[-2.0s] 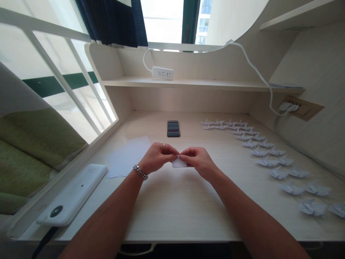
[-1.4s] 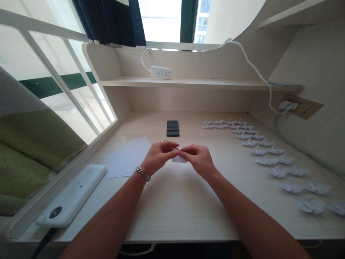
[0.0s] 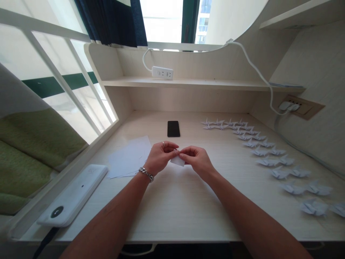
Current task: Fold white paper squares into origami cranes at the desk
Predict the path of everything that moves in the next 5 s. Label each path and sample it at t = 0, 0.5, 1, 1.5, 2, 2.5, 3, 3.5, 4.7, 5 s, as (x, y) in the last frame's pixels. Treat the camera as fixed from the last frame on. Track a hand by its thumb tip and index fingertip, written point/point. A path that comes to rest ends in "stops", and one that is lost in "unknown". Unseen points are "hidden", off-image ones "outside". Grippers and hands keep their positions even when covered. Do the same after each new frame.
left hand: (182, 152)/(178, 148) (177, 152)/(174, 147) (176, 153)/(174, 149) (174, 150)/(172, 146) (180, 152)/(177, 147) (180, 152)/(178, 148) (181, 153)/(179, 148) (181, 151)/(178, 147) (181, 152)/(176, 147) (179, 149)/(171, 144)
right hand: (179, 155)/(179, 154) (184, 141)/(182, 144) (176, 125)/(176, 129) (172, 147)/(171, 152) (176, 155)/(178, 154) (179, 156)/(181, 154) (180, 157)/(183, 155) (179, 156)/(184, 154) (178, 156)/(180, 160) (179, 155)/(180, 159)

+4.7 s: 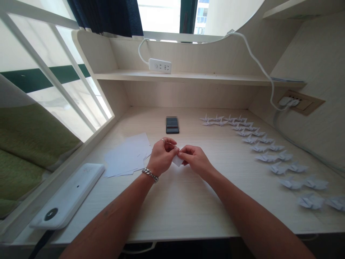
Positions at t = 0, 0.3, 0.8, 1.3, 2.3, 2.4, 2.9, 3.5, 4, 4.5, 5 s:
folded white origami paper: (177, 160) (177, 157) (176, 154) (175, 152) (178, 152) (180, 153) (184, 159) (179, 149) (180, 150) (181, 155) (181, 154)
left hand: (180, 150)/(175, 145) (178, 146)/(171, 141) (179, 146)/(170, 140) (178, 144)/(170, 140) (178, 143)/(173, 139) (180, 147)/(177, 144) (179, 159)/(178, 162) (185, 151)/(181, 154) (184, 153)/(182, 151) (184, 152)/(181, 152) (184, 147)/(182, 151)
right hand: (178, 154)/(179, 157) (178, 152)/(180, 157) (179, 151)/(181, 156) (180, 150)/(182, 154) (182, 148)/(183, 151) (184, 149)/(184, 152) (186, 156)/(187, 158) (183, 147)/(183, 149) (184, 147)/(186, 148) (182, 154)/(185, 154) (183, 153)/(185, 154)

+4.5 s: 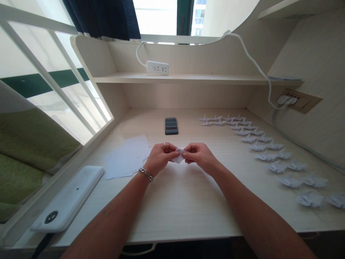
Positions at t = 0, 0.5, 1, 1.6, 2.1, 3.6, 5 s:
left hand: (183, 153)/(179, 153) (182, 148)/(180, 152) (183, 154)/(180, 152) (182, 152)/(180, 151) (180, 153)/(180, 153) (178, 148)/(180, 145) (181, 153)/(179, 151)
right hand: (181, 154)/(183, 154) (181, 153)/(184, 154) (181, 154)/(181, 153) (184, 152)/(182, 149) stops

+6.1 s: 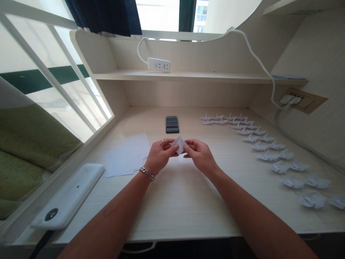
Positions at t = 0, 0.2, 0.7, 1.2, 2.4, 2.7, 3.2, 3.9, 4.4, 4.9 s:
folded white origami paper: (179, 145) (180, 145) (180, 147) (180, 148) (181, 154) (182, 155) (180, 154) stops
left hand: (182, 145)/(179, 142) (181, 145)/(179, 142) (180, 146)/(180, 144) (183, 150)/(180, 146) (183, 151)/(183, 151) (182, 154)/(183, 154) (181, 151)/(182, 144) (181, 148)/(181, 144) (183, 152)/(181, 144) (182, 148)/(178, 144)
right hand: (183, 146)/(182, 145) (184, 145)/(183, 146) (185, 146)/(185, 149) (182, 147)/(185, 149) (187, 150)/(186, 147) (185, 148)/(185, 151) (183, 150)/(183, 150) (182, 149)/(181, 150) stops

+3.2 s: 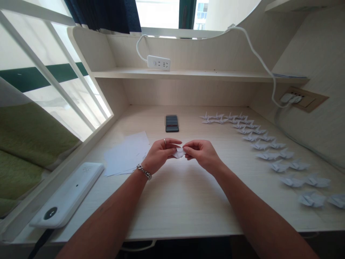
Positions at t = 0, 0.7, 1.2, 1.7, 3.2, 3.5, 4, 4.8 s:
left hand: (180, 150)/(181, 143) (180, 147)/(180, 143) (182, 150)/(180, 143) (182, 147)/(178, 143) (180, 148)/(179, 142) (180, 145)/(179, 146) (181, 152)/(180, 155) (180, 153)/(180, 158)
right hand: (183, 148)/(182, 149) (182, 148)/(181, 149) (182, 147)/(182, 148) (180, 149)/(179, 148) (180, 150)/(182, 156) (183, 148)/(183, 153) (183, 154)/(184, 158) (182, 152)/(183, 154)

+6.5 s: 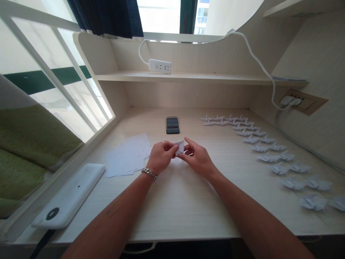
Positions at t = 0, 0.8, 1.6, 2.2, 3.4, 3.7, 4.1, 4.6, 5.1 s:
folded white origami paper: (180, 148) (184, 150) (182, 149) (183, 149) (183, 152) (182, 152) (184, 154) (183, 150) (182, 151)
left hand: (180, 145)/(176, 149) (183, 147)/(180, 153) (180, 143)/(178, 146) (179, 144)/(178, 147) (181, 146)/(179, 149) (180, 145)/(180, 148) (183, 151)/(182, 146) (186, 155)/(185, 139) (184, 153)/(182, 137)
right hand: (178, 155)/(182, 137) (187, 145)/(186, 148) (186, 146)/(183, 148) (186, 147)/(184, 150) (186, 149)/(183, 148) (185, 147)/(181, 145) (183, 154)/(181, 151) (183, 149)/(182, 142) (185, 150)/(185, 148)

